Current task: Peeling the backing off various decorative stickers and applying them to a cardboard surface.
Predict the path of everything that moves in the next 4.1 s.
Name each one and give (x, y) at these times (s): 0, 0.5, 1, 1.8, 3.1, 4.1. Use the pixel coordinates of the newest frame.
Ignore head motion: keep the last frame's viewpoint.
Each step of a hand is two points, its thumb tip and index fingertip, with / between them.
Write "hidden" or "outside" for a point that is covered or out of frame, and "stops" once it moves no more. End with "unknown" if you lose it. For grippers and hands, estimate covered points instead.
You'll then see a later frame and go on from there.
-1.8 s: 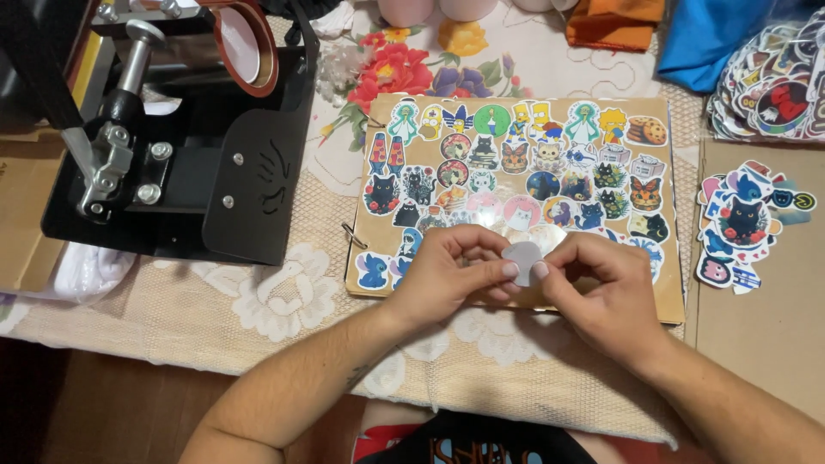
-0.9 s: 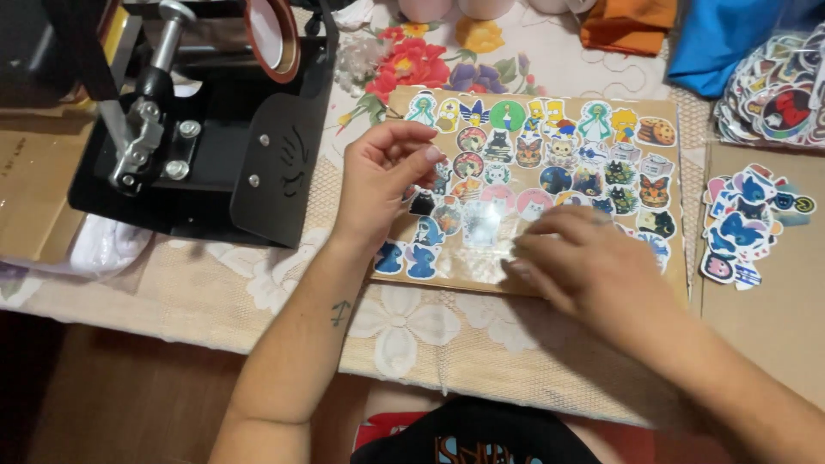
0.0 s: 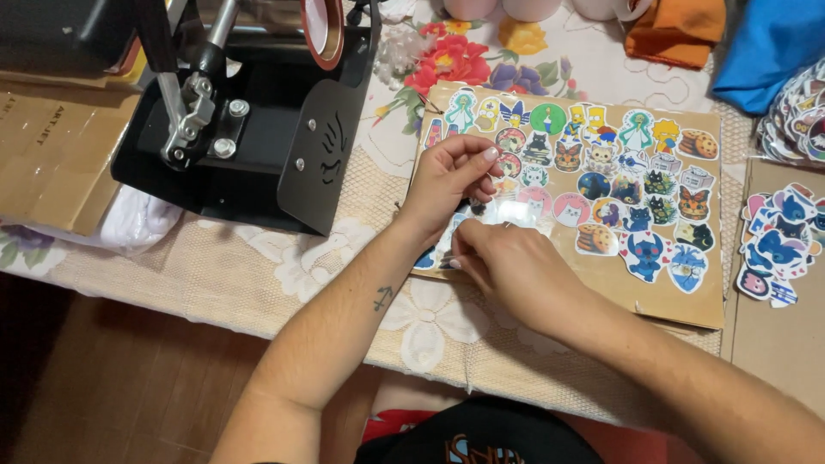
blue Stitch sticker: (450, 259) (561, 275) (568, 253) (569, 254) (707, 196) (777, 243)
left hand: (492, 152)/(497, 149) (535, 219)/(540, 240) (564, 262)/(554, 261) (569, 255)/(559, 272) (537, 230)/(556, 230) (417, 108)/(436, 99)
right hand: (461, 260)/(468, 261) (589, 302)/(574, 298) (584, 263)/(586, 269) (587, 255)/(577, 270) (720, 214)/(718, 208) (425, 261)/(425, 238)

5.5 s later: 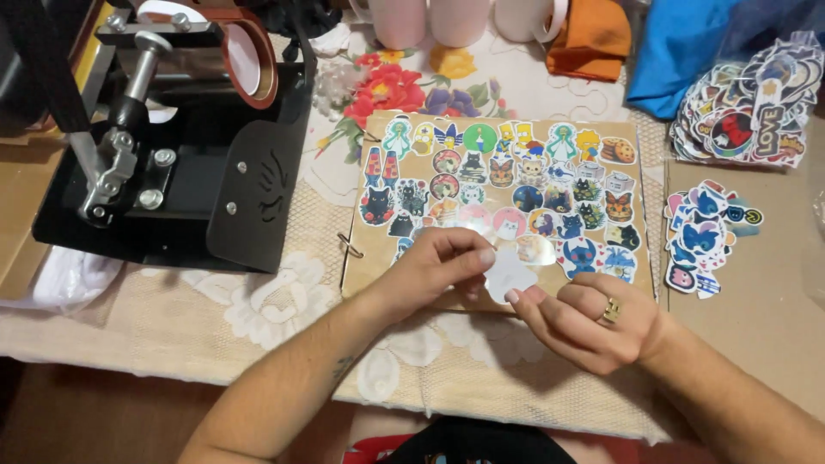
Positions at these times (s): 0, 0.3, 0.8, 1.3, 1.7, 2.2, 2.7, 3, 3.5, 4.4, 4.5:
blue Stitch sticker with pink ears: (508, 275) (505, 256) (502, 279) (500, 269) (506, 266) (506, 264) (520, 260) (561, 241) (704, 244) (711, 234) (711, 234)
left hand: (488, 252)/(496, 260) (486, 250)/(493, 251) (501, 263)/(501, 265) (511, 273)/(508, 275) (505, 266)/(513, 272) (515, 275)/(503, 284) (498, 265)/(513, 259) (485, 248)/(495, 237) (444, 203)/(443, 195) (452, 206)/(465, 209) (451, 203)/(465, 209)
right hand: (524, 281)/(521, 300) (523, 269)/(529, 247) (507, 287)/(505, 288) (515, 270)/(512, 274) (523, 263)/(520, 266) (523, 273)/(521, 275) (541, 256)/(537, 262) (589, 237)/(583, 233) (681, 260)/(689, 241) (578, 288)/(593, 238) (580, 281)/(588, 233)

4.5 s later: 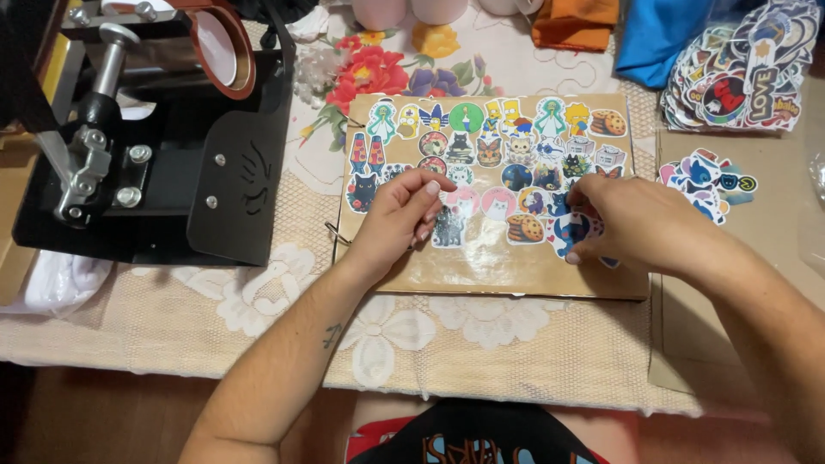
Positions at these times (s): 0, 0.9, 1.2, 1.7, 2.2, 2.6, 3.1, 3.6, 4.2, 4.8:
Stitch sticker with red hearts: (570, 233) (580, 209) (602, 168) (589, 197) (586, 203) (586, 204) (584, 207) (585, 206) (594, 203) (531, 234)
left hand: (438, 186)/(452, 192) (574, 314)/(563, 311) (383, 61)/(375, 80) (340, 52)/(328, 48) (316, 30)/(337, 25) (323, 30)/(332, 33) (347, 37)/(331, 32) (312, 33)/(332, 36) (316, 34)/(332, 35) (516, 226)/(523, 226)
right hand: (572, 259)/(580, 210) (597, 213)/(612, 213) (612, 173)/(624, 174) (600, 202)/(615, 197) (601, 206)/(614, 200) (601, 207)/(614, 202) (601, 209)/(611, 203) (600, 209)/(612, 204) (607, 207)/(615, 208) (559, 232)/(555, 232)

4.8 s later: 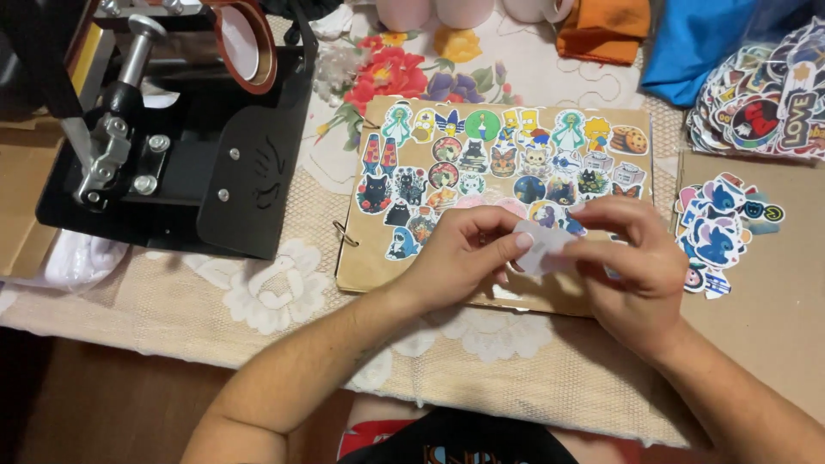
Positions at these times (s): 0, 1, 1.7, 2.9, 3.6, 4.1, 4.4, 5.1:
Stitch sticker with red hearts: (544, 247) (530, 256) (541, 253) (702, 234) stops
chocolate chip cookie sticker: hidden hidden hidden (536, 241) (533, 249) (512, 255) (515, 243) (520, 264)
left hand: (529, 238)/(536, 238) (510, 250)/(530, 212) (508, 234)/(512, 217) (510, 287)/(515, 176) (508, 294)/(498, 166) (493, 220)/(494, 219) (514, 250)/(510, 255) (524, 268)/(527, 264)
right hand: (573, 248)/(569, 247) (542, 252)/(556, 288) (554, 246)/(563, 285) (531, 269)/(529, 219) (534, 245)/(536, 237) (529, 282)/(523, 270) (545, 265)/(552, 255) (528, 264)/(534, 288)

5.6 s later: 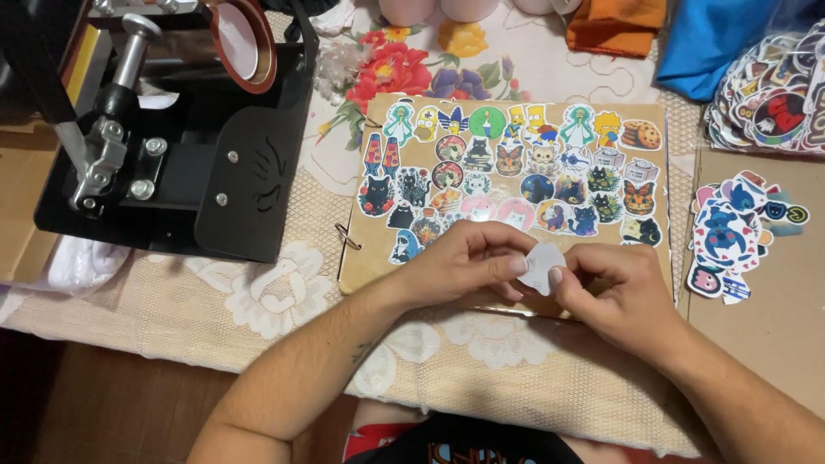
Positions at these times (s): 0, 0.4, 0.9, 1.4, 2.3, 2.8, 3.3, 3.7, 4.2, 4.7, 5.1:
chocolate chip cookie sticker: (541, 267) (537, 269) (695, 175) hidden hidden (724, 236) stops
blue shield-shaped sticker: (636, 263) (636, 263) (636, 263) (636, 263) (629, 277) (535, 279) (538, 252) (530, 269) (538, 273) (531, 275) (541, 273)
left hand: (529, 268)/(545, 257) (526, 270)/(535, 261) (494, 219)/(512, 197) (481, 199)/(475, 171) (462, 183)/(483, 185) (519, 256)/(520, 269) (527, 265)/(527, 261) (532, 271)/(530, 268) (524, 262)/(535, 259) (532, 276)/(534, 273) (510, 263)/(538, 261)
right hand: (553, 269)/(563, 297) (550, 268)/(556, 296) (711, 189)/(714, 193) (649, 283)/(652, 235) (645, 263)/(654, 268) (564, 284)/(565, 283) (545, 268)/(552, 283) (538, 275)/(552, 295) (546, 276)/(563, 295) (541, 276)/(559, 297) (555, 277)/(574, 295)

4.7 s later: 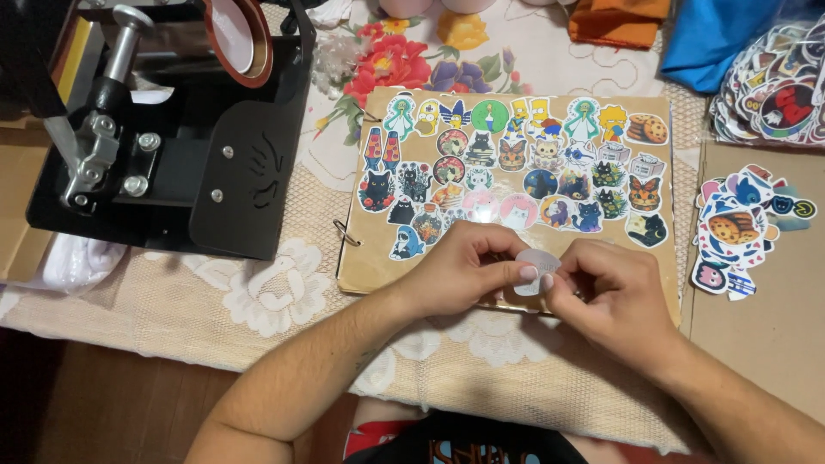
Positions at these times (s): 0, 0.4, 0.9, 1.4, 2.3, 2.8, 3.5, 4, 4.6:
blue shield-shaped sticker: (536, 271) (546, 269) (648, 212) hidden hidden hidden hidden (752, 230) (752, 230)
black cat and moon sticker: (646, 228) (646, 228) (646, 228) (646, 228) (639, 234) (640, 241) (643, 255) (526, 253) (531, 259)
left hand: (536, 272)/(538, 269) (514, 259)/(542, 257) (499, 227)/(519, 216) (453, 191)/(480, 198) (462, 204)/(488, 212) (467, 205)/(492, 209) (485, 200)/(496, 217) (516, 242)/(520, 245) (535, 261)/(527, 258)
right hand: (546, 272)/(564, 293) (560, 273)/(580, 291) (661, 226)/(672, 235) (671, 253)/(664, 220) (632, 254)/(640, 224) (651, 230)/(654, 239) (656, 250)/(655, 246) (553, 258)/(547, 266) (535, 266)/(555, 289)

